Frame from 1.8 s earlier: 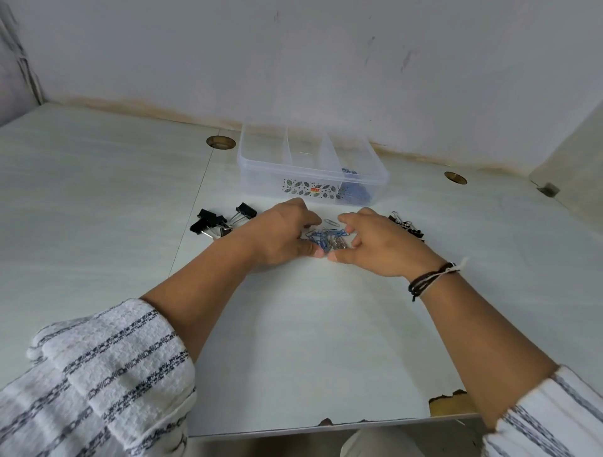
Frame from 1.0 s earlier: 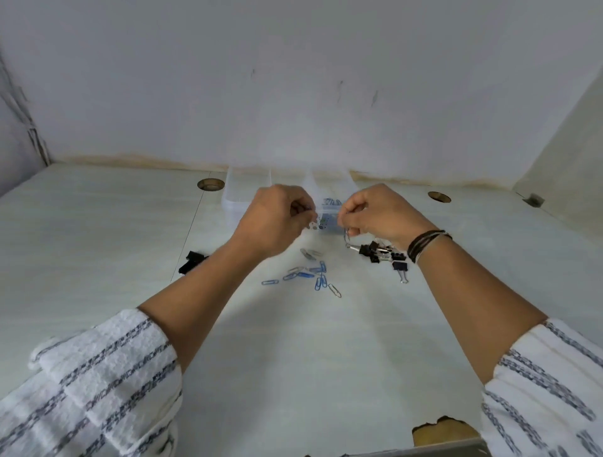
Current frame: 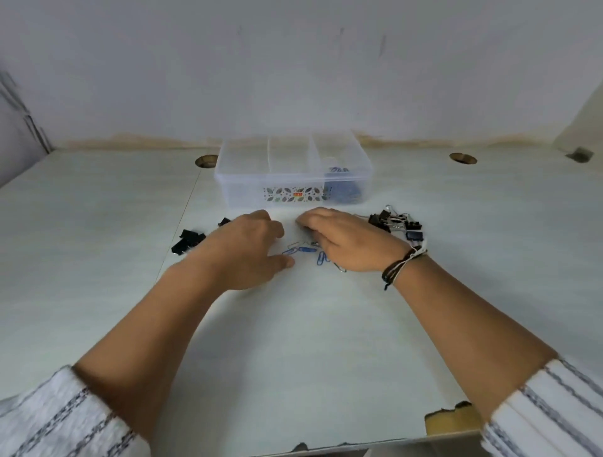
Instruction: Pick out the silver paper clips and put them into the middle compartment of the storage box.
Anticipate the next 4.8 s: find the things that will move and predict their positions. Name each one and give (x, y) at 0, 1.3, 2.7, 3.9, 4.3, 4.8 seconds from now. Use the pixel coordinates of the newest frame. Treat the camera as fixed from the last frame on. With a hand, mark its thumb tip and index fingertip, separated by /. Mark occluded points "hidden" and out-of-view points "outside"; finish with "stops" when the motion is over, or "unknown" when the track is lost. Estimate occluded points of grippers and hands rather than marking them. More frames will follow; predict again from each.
small bunch of blue and silver paper clips: (293, 250) (303, 242) (293, 252) (313, 170) hidden hidden
small bunch of blue and silver paper clips: (320, 254) (323, 246) (315, 245) (355, 174) hidden hidden
silver paper clip: (340, 268) (340, 268) (340, 268) (340, 268) (340, 268) (329, 288)
left hand: (294, 256)/(281, 237) (299, 240)/(296, 244) (283, 249)/(291, 245) (301, 167)/(303, 174) (320, 147)/(328, 144) (306, 249)/(318, 251)
right hand: (325, 232)/(304, 222) (325, 241)/(324, 246) (322, 250)/(319, 238) (355, 175)/(356, 183) (366, 154)/(357, 153) (328, 292)/(338, 293)

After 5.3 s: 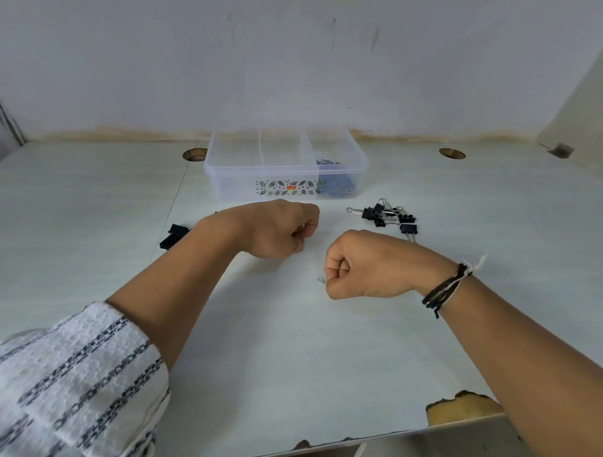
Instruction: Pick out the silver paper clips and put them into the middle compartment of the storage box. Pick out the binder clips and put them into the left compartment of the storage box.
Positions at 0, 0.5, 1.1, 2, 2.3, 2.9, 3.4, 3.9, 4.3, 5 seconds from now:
silver paper clip: (322, 281) (321, 278) (339, 145) hidden hidden hidden hidden hidden hidden hidden
bunch of black binder clips: (175, 236) (175, 236) (175, 236) (175, 236) (175, 236) (193, 226) (139, 200) (168, 237) (170, 236) (181, 242)
bunch of black binder clips: (385, 215) (385, 215) (385, 215) (364, 209) (356, 180) (380, 210) (371, 197) (383, 194) (378, 202) (390, 199)
left hand: (294, 242)/(302, 239) (284, 232)/(299, 224) (300, 143)/(313, 138) (198, 188)/(201, 183) (195, 219)/(193, 206) (200, 186)/(205, 188) (179, 199)/(160, 213) (190, 235)/(153, 239) (175, 230)/(168, 235) (192, 251)/(199, 236)
right hand: (330, 288)/(335, 290) (330, 286)/(333, 287) (345, 153)/(355, 164) (359, 212)/(358, 213) (348, 183)/(351, 175) (367, 209)/(383, 205) (364, 205)/(366, 201) (384, 172)/(369, 190) (375, 167)/(369, 197) (380, 166)/(382, 191)

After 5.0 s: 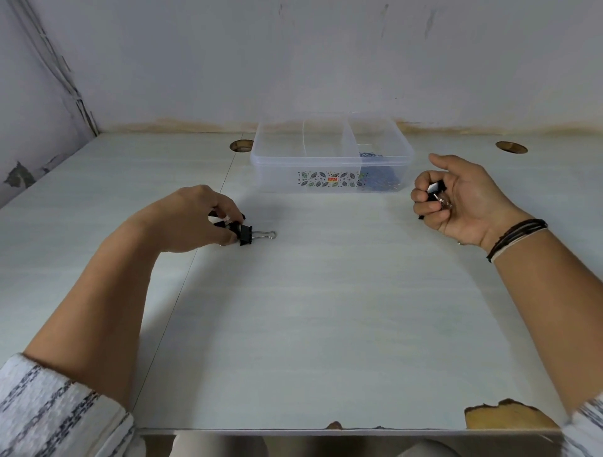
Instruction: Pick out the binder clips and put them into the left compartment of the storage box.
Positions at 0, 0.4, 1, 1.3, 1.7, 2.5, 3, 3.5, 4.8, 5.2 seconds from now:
bunch of black binder clips: (229, 226) (205, 201) (230, 210) (240, 192) (309, 137) (322, 152) stops
bunch of black binder clips: (437, 193) (423, 204) (423, 201) (432, 183) (373, 136) (330, 160) stops
few black binder clips: hidden (225, 223) (225, 223) (225, 223) (225, 223) (225, 223) (228, 222) (209, 212) (270, 220) (398, 244)
few black binder clips: hidden hidden hidden hidden hidden (430, 200) (422, 202) (445, 204) (444, 205) (489, 185)
left hand: (237, 236)/(244, 222) (220, 193)/(229, 199) (257, 227)/(244, 222) (252, 183)/(252, 195) (304, 140)/(308, 127) (226, 184)/(243, 164) (227, 215)/(233, 200) (209, 189)/(210, 187) (302, 187)/(274, 209) (456, 244)/(427, 223)
right hand: (428, 158)/(428, 185) (426, 193)/(434, 198) (411, 213)/(430, 217) (426, 169)/(427, 184) (374, 120)/(365, 117) (444, 185)/(437, 178) (410, 208)/(411, 200) (446, 194)/(463, 196) (431, 209)/(474, 221) (479, 164)/(481, 179)

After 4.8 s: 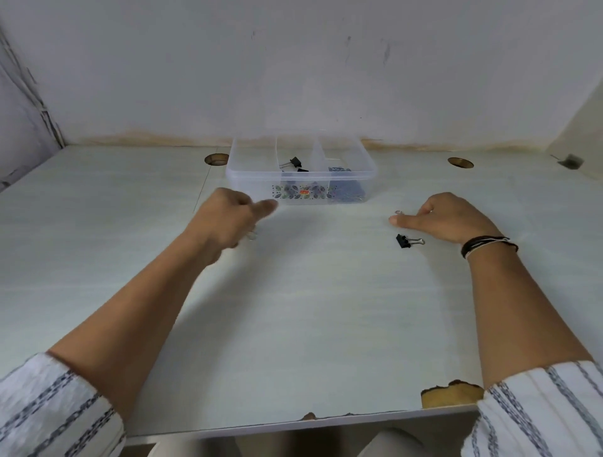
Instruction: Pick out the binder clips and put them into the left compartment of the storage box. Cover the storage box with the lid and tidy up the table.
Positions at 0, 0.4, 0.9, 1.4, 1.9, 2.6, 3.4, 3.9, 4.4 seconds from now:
clear plastic storage box: (301, 171) (301, 171) (301, 171) (301, 171) (301, 171) (293, 213) (289, 261) stops
clear plastic lid: hidden hidden hidden hidden hidden hidden (580, 261) (562, 239) (526, 187)
few black binder clips: (247, 231) (365, 251) (377, 241) (305, 160) (291, 165) hidden hidden hidden hidden
few black binder clips: (403, 215) (439, 197) (434, 204) (347, 152) (302, 157) hidden hidden hidden hidden
black binder clip: (406, 241) (406, 241) (413, 234) (308, 155) hidden hidden hidden hidden hidden
left hand: (276, 200)/(250, 221) (413, 249)/(389, 231) (416, 239)/(407, 231) (306, 141)/(302, 144) (263, 126)/(265, 125) (185, 220)/(194, 224) (491, 204)/(483, 190) (501, 214)/(481, 223) (459, 204)/(467, 197)
right hand: (393, 218)/(429, 229) (430, 179)/(433, 192) (435, 185)/(423, 191) (336, 142)/(340, 137) (352, 124)/(358, 120) (395, 227)/(399, 233) (543, 235)/(570, 244) (542, 231)/(565, 251) outside/(598, 238)

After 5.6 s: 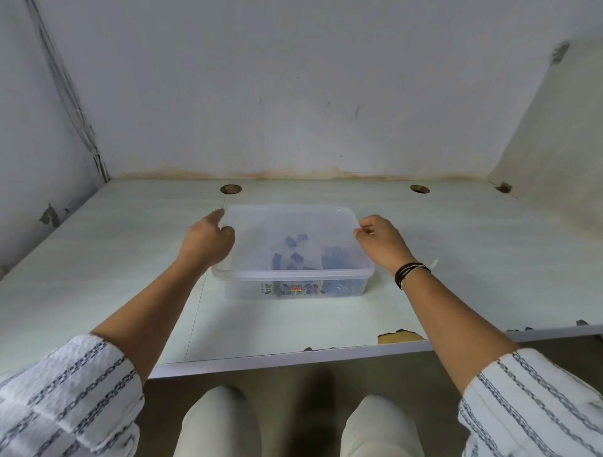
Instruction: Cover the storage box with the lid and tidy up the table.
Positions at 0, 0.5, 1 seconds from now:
clear plastic storage box: (294, 262) (292, 261) (296, 195)
clear plastic lid: (292, 239) (292, 242) (294, 188)
left hand: (226, 229)/(225, 217) (247, 226)/(232, 210) (249, 175)/(237, 176)
right hand: (359, 229)/(361, 228) (337, 228)/(353, 210) (348, 179)/(346, 178)

